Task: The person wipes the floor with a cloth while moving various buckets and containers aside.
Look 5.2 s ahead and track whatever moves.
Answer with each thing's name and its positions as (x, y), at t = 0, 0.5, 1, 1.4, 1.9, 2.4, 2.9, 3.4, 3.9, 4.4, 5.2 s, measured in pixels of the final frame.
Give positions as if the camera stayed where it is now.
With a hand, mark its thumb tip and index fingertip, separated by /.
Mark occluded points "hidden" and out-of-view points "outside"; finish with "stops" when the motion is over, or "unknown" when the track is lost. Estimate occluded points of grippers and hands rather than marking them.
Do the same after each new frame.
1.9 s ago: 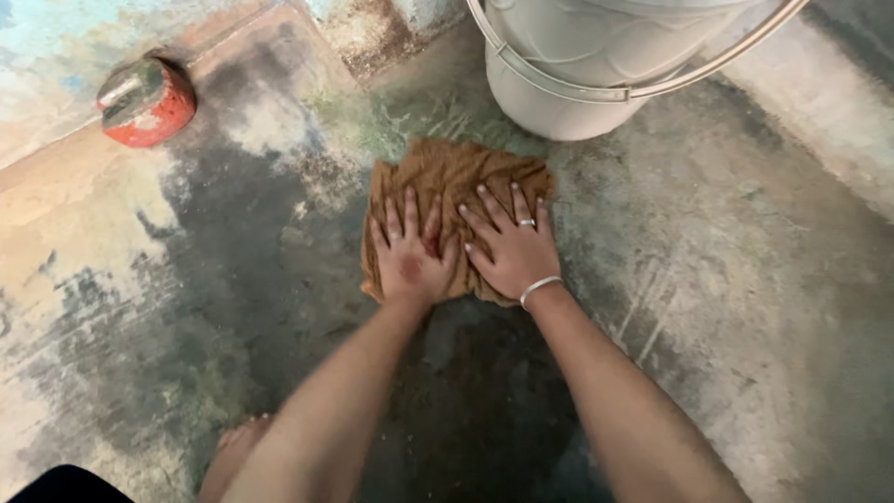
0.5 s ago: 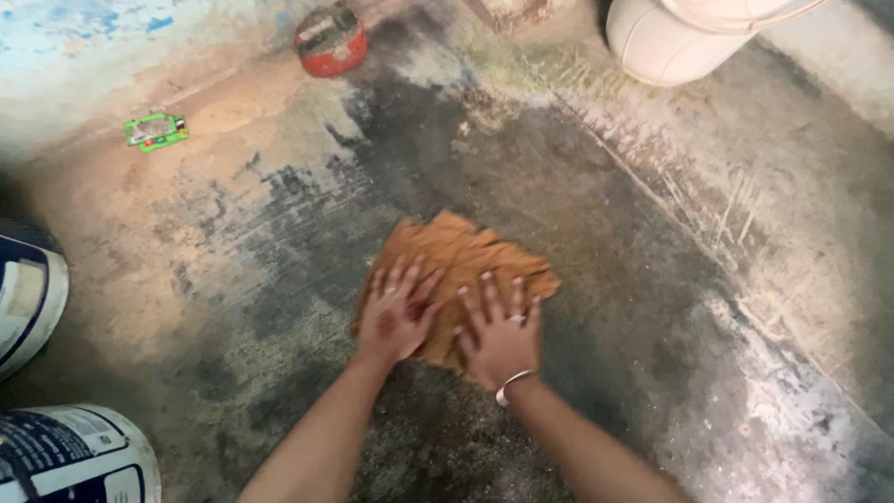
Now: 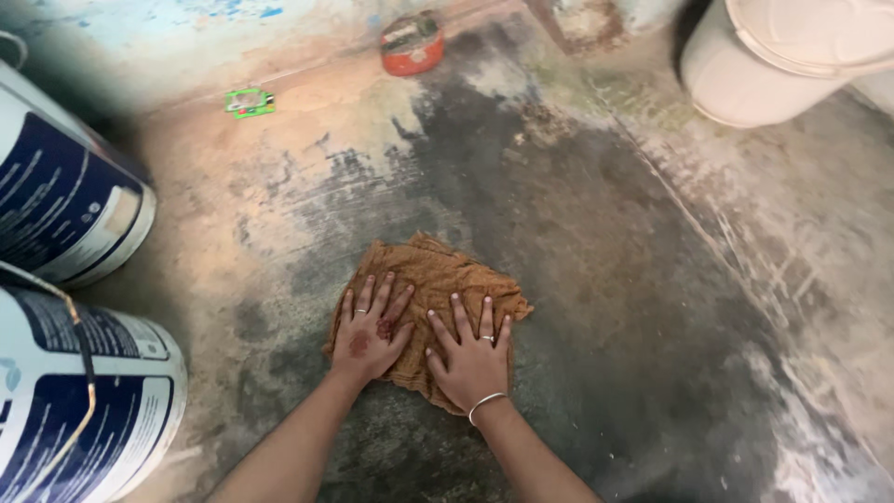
orange-brown cloth: (426, 319) (459, 238) (580, 181) (628, 235) (488, 259) (394, 288) (508, 272) (779, 373) (860, 413) (829, 257) (713, 228)
left hand: (411, 325)/(411, 286) (440, 253)/(431, 218) (560, 202)/(552, 170) (604, 255)/(605, 220) (468, 272)/(473, 242) (381, 301)/(377, 267) (487, 282)/(482, 245) (745, 384)/(761, 348) (820, 420)/(853, 398) (779, 264)/(799, 238) (667, 241)/(673, 210)
right hand: (431, 353)/(433, 313) (468, 259)/(464, 230) (586, 206)/(584, 178) (622, 265)/(632, 236) (482, 290)/(491, 254) (396, 321)/(395, 286) (515, 294)/(517, 265) (757, 414)/(780, 386) (823, 441)/(863, 431) (788, 281)/(815, 262) (686, 251)/(700, 225)

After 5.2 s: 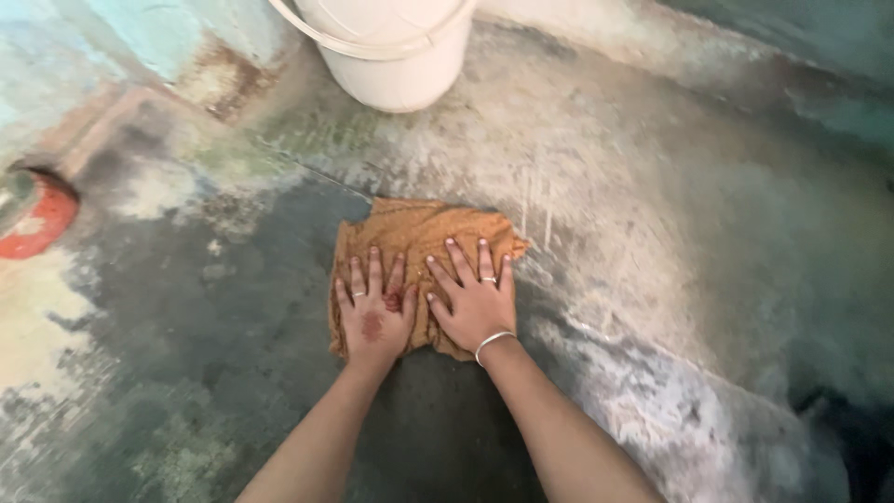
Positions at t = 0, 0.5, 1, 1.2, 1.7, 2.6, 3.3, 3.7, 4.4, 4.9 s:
orange-brown cloth: (423, 277) (412, 181) (417, 152) (420, 152) (409, 138) (379, 121) (379, 121) (379, 121) (379, 121) (372, 115)
white lidded bucket: (391, 49) (391, 49) (391, 49) (391, 49) (391, 49) outside outside outside outside outside
left hand: (413, 289)/(399, 252) (415, 207)/(397, 181) (418, 182)/(398, 161) (419, 182)/(397, 160) (422, 169)/(398, 145) outside outside outside outside/(298, 3) (370, 136)/(367, 109)
right hand: (429, 297)/(430, 257) (431, 203)/(421, 169) (431, 176)/(420, 149) (434, 176)/(419, 148) (430, 162)/(417, 136) outside outside outside (472, 35)/(462, 55) (375, 143)/(382, 109)

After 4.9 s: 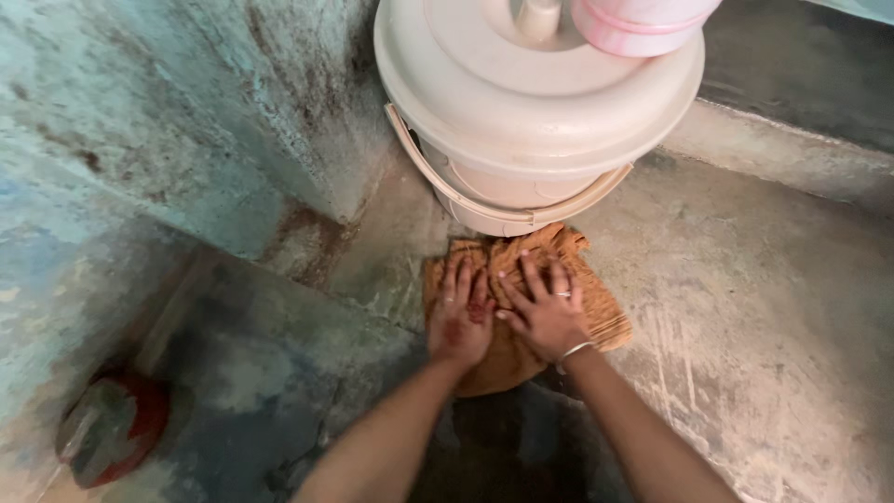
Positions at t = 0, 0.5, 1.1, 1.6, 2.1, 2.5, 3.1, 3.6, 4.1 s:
orange-brown cloth: (517, 305) (474, 283) (652, 376) (699, 341) (706, 263) (698, 347) (729, 354) outside outside
left hand: (491, 303)/(484, 272) (444, 272)/(450, 232) (626, 372)/(615, 323) (656, 332)/(658, 293) (659, 253)/(657, 217) (649, 331)/(653, 292) (667, 340)/(672, 298) (860, 338)/(852, 298) outside
right hand: (500, 312)/(500, 272) (448, 288)/(463, 249) (635, 388)/(646, 343) (661, 349)/(675, 309) (670, 266)/(681, 232) (661, 349)/(683, 312) (691, 356)/(699, 317) outside outside

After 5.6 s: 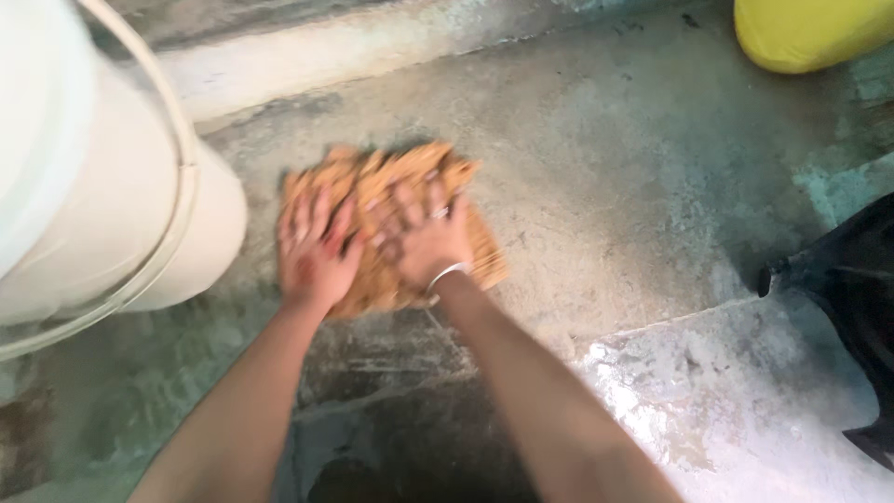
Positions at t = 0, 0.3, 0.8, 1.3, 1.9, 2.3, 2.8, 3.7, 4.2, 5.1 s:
orange-brown cloth: (387, 231) (328, 300) (375, 244) (596, 236) (450, 218) (330, 296) (365, 243) (558, 270) (364, 311) (474, 225)
left hand: (361, 236)/(349, 198) (295, 317)/(274, 278) (357, 254)/(331, 216) (585, 236)/(573, 196) (421, 210)/(420, 171) (289, 300)/(276, 260) (349, 250)/(322, 217) (546, 280)/(551, 235) (334, 330)/(320, 282) (467, 230)/(444, 189)
right hand: (379, 243)/(372, 200) (305, 323)/(295, 283) (382, 243)/(371, 208) (617, 231)/(618, 196) (442, 229)/(451, 185) (305, 319)/(298, 275) (369, 246)/(357, 205) (561, 291)/(575, 247) (347, 347)/(349, 300) (489, 227)/(485, 190)

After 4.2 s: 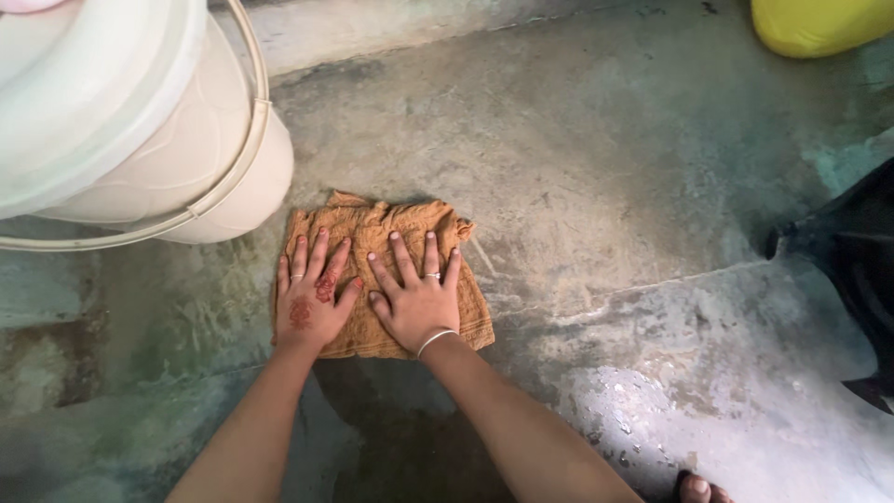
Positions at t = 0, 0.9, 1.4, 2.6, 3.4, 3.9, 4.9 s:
orange-brown cloth: (380, 277) (486, 201) (548, 212) (571, 216) stops
black plastic stool: (852, 272) (852, 272) outside outside outside outside outside
yellow plastic container: (821, 25) (821, 25) (821, 25) (821, 25) (821, 25) outside (800, 51)
left hand: (357, 286)/(347, 240) (484, 200)/(464, 161) (597, 178)/(580, 146) (738, 79)/(716, 24) outside (810, 47)/(771, 9) outside
right hand: (372, 298)/(374, 256) (505, 196)/(503, 162) outside outside outside outside outside

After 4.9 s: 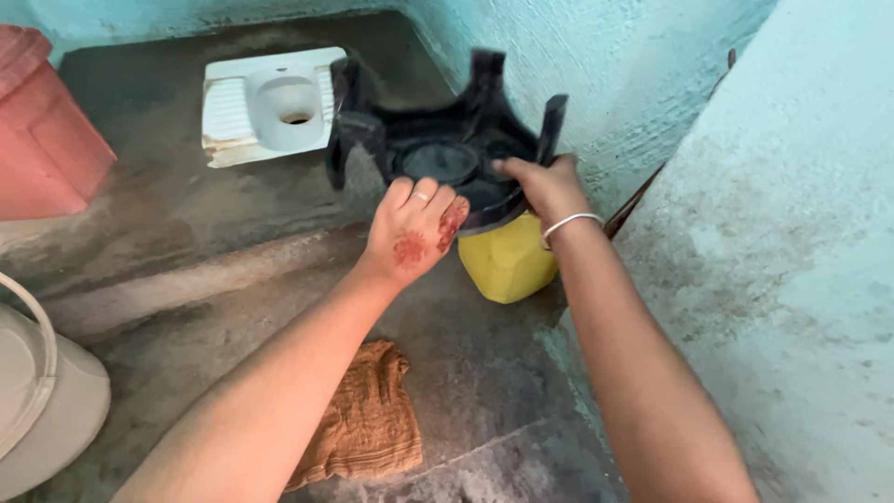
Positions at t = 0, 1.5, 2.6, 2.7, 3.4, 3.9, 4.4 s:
orange-brown cloth: (356, 416) (356, 416) (268, 455) (221, 489) outside (259, 399) (303, 479)
black plastic stool: (444, 151) (528, 202) stops
left hand: (459, 205)/(456, 210) (390, 297)/(415, 248) outside/(110, 480) outside/(102, 488) outside (227, 405)/(209, 376) (249, 502)/(248, 451)
right hand: (499, 157)/(540, 148) (492, 246)/(549, 220) outside/(168, 477) outside outside (229, 426)/(235, 391) outside/(254, 484)

